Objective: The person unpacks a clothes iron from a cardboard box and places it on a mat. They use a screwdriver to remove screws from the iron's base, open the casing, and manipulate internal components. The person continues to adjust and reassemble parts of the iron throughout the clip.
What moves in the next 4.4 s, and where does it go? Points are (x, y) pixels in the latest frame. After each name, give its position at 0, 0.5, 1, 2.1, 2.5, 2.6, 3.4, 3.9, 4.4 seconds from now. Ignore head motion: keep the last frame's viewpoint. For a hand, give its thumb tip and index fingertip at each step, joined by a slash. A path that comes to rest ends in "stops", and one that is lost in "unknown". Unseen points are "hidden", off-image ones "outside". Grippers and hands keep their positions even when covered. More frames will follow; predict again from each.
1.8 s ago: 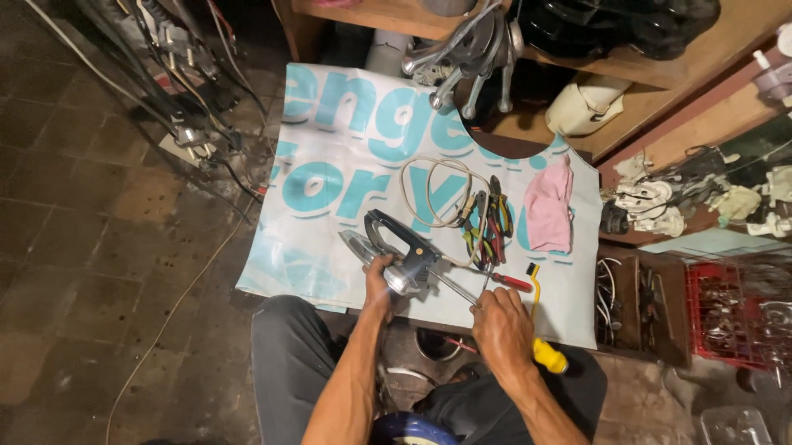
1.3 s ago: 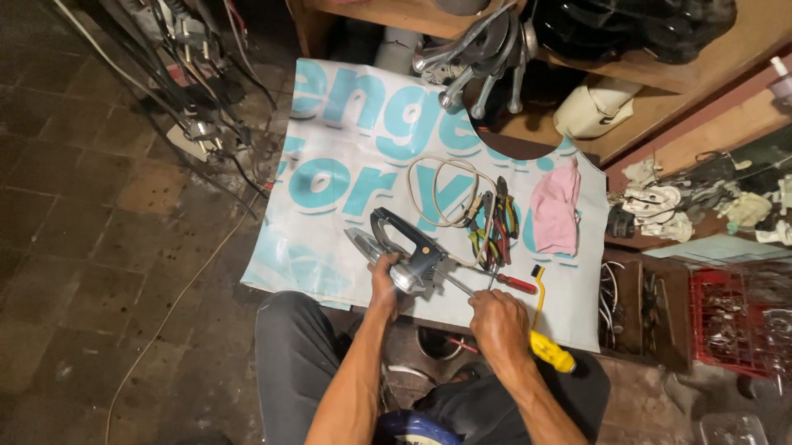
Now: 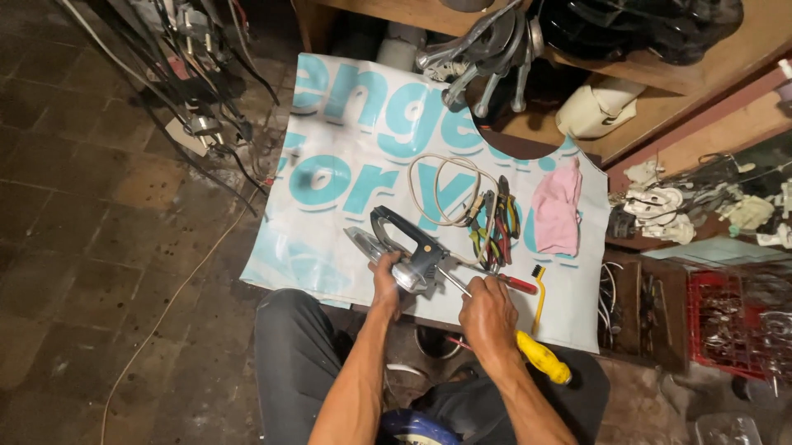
black and silver clothes iron: (401, 251) (401, 251) (404, 251) (401, 251) (393, 250) (393, 247) (377, 252) stops
large yellow-handled screwdriver: (507, 326) (510, 323) (513, 323) (489, 339) (481, 345) (483, 351) (506, 342) (507, 336) (507, 331)
black plastic rear cover of the iron: hidden hidden hidden (450, 267) (462, 270) (468, 272) (445, 271) (446, 270) (507, 266)
left hand: (398, 249)/(371, 259) (398, 247)/(373, 258) (399, 247)/(376, 258) (394, 251)/(377, 259) (385, 246)/(386, 250) (382, 244)/(391, 248) (362, 258)/(376, 251) (356, 248)/(378, 239) (352, 243)/(381, 233)
right hand: (466, 296)/(471, 296) (461, 292)/(466, 288) (454, 288)/(456, 283) (444, 272)/(444, 270) (469, 279)/(468, 278) (471, 280)/(471, 280) (473, 280)/(473, 277) (445, 276)/(453, 275) (505, 259)/(512, 267)

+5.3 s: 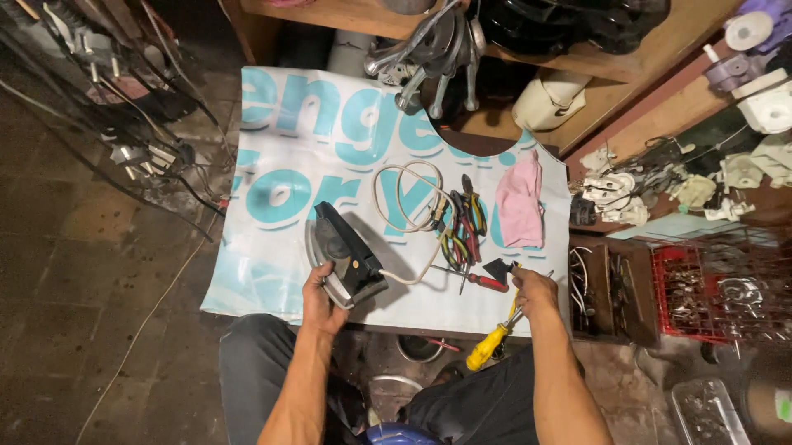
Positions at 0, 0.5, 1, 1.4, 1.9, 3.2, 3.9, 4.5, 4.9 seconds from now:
large yellow-handled screwdriver: (500, 333) (501, 326) (458, 315) (464, 284) (462, 291) stops
left hand: (327, 262)/(343, 254) (338, 267)/(328, 276) (332, 283)/(327, 284) (355, 263)/(336, 267) (350, 259)/(346, 263) (358, 254)/(349, 261) stops
right hand: (514, 268)/(516, 277) (513, 260)/(512, 269) (506, 264)/(493, 265) (520, 274)/(513, 277) (495, 296)/(501, 295) (377, 305)/(389, 287) (375, 310)/(387, 296) (378, 294)/(382, 288) (378, 293)/(380, 286)

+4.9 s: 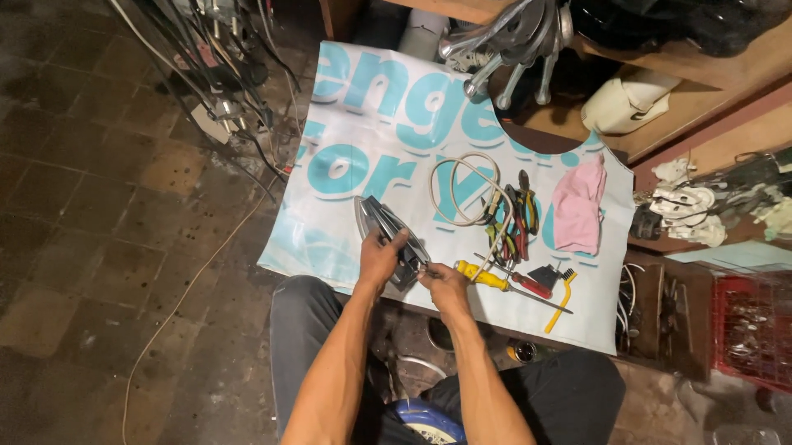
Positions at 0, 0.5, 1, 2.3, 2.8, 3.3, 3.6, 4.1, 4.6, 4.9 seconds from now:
black and silver clothes iron: (391, 241) (393, 241) (394, 240) (413, 253) (414, 252) (416, 252) (389, 236) stops
red-handled screwdriver: (526, 283) (526, 283) (526, 283) (526, 283) (526, 283) (526, 283) (526, 283) (517, 278) (514, 290) (511, 300)
left hand: (411, 230)/(398, 236) (410, 230)/(399, 237) (405, 233)/(394, 242) (390, 229)/(398, 240) (390, 226)/(390, 245) (383, 222)/(385, 241) (393, 221)/(384, 242) (382, 233)/(379, 244) (373, 257)/(368, 258) (371, 260)/(370, 258)
right hand: (420, 274)/(423, 268) (423, 276)/(426, 271) (430, 298)/(435, 299) (442, 298)/(446, 286) (445, 288)/(447, 280) (447, 285)/(456, 270) (510, 306)/(515, 303) (520, 285)/(517, 275) (538, 296)/(538, 283) (506, 291)/(502, 277)

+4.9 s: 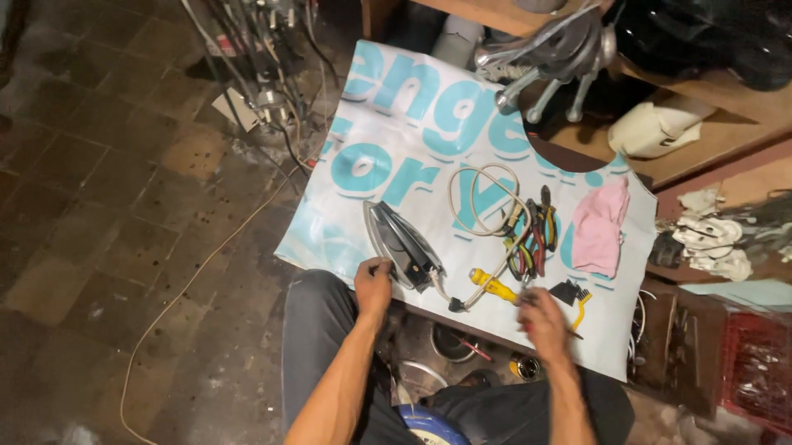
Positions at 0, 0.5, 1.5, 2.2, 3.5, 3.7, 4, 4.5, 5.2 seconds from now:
black and silver clothes iron: (402, 246) (400, 244) (420, 257) (430, 261) (427, 259) (428, 259) (428, 259) (429, 259) (417, 258)
red-handled screwdriver: (527, 319) (521, 295) (509, 253) (534, 294) stops
left hand: (386, 264)/(385, 262) (388, 263)/(385, 260) (435, 283)/(419, 258) (445, 285)/(425, 248) (439, 282)/(425, 246) (438, 283)/(425, 250) (438, 283)/(425, 252) (437, 281)/(426, 254) (414, 248)/(410, 251)
right hand: (522, 309)/(518, 295) (401, 260)/(418, 249) (490, 254)/(505, 246) (422, 266)/(434, 248) (410, 263)/(432, 250) (411, 262)/(432, 249) (412, 260)/(433, 249) (413, 258)/(436, 248) (457, 261)/(468, 253)

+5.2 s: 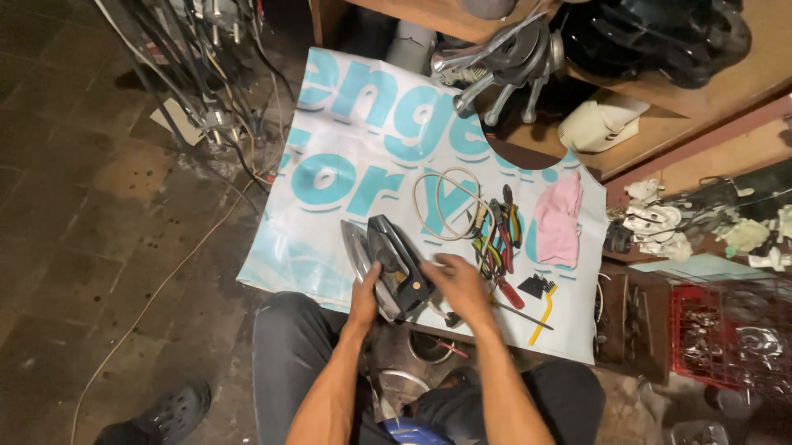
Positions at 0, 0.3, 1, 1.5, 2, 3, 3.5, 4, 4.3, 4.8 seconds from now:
black and silver clothes iron: (386, 267) (389, 268) (389, 268) (392, 268) (396, 263) (400, 266) stops
round dark temperature dial: (387, 262) (390, 263) (389, 262) (391, 262) (397, 261) (401, 266) (401, 269) (405, 269) stops
small thin metal prying tool: hidden hidden hidden (510, 266) (467, 286) hidden hidden hidden hidden hidden
left hand: (383, 260)/(379, 262) (382, 260)/(376, 261) (384, 262)/(382, 264) (397, 270)/(389, 269) (420, 290)/(402, 266) (419, 295)/(386, 266) (418, 292)/(374, 266) (420, 296)/(380, 262) (423, 295)/(387, 262) (426, 292)/(381, 256)
right hand: (427, 268)/(437, 259) (505, 288)/(504, 286) (508, 287)/(498, 284) (519, 275)/(514, 272) (468, 302)/(460, 283) (404, 298)/(407, 273) (412, 296)/(409, 278) (421, 296)/(416, 276) (422, 296)/(416, 279) (421, 290)/(421, 281)

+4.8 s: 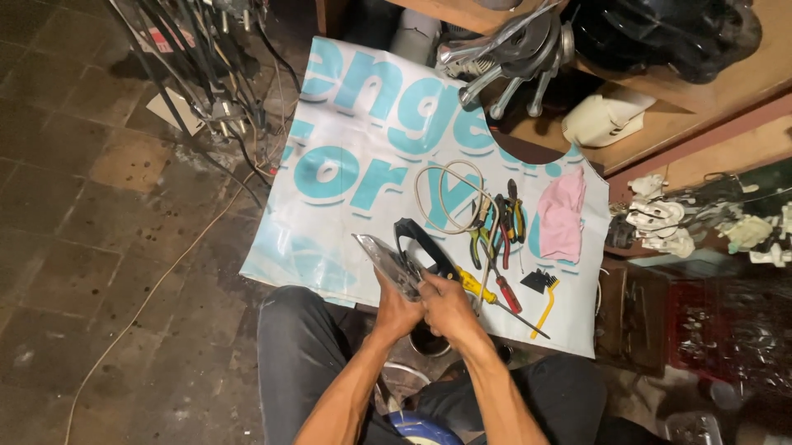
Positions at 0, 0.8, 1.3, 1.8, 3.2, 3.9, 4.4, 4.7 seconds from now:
black and silver clothes iron: (407, 261) (402, 260) (405, 259) (404, 261) (397, 260) (374, 262) stops
round dark temperature dial: (411, 266) (406, 263) (410, 262) (408, 263) (445, 257) (515, 279) stops
small thin metal prying tool: hidden hidden hidden hidden (468, 280) (534, 290) stops
left hand: (429, 287)/(383, 251) (424, 285)/(377, 255) (422, 286)/(379, 256) (423, 290)/(383, 259) (433, 293)/(393, 256) (383, 281)/(383, 267) (381, 271)/(388, 266) (380, 271)/(388, 265)
right hand: (424, 285)/(423, 276) (414, 283)/(417, 269) (418, 286)/(423, 270) (418, 287)/(422, 276) (453, 270)/(454, 271) (521, 291)/(519, 295) stops

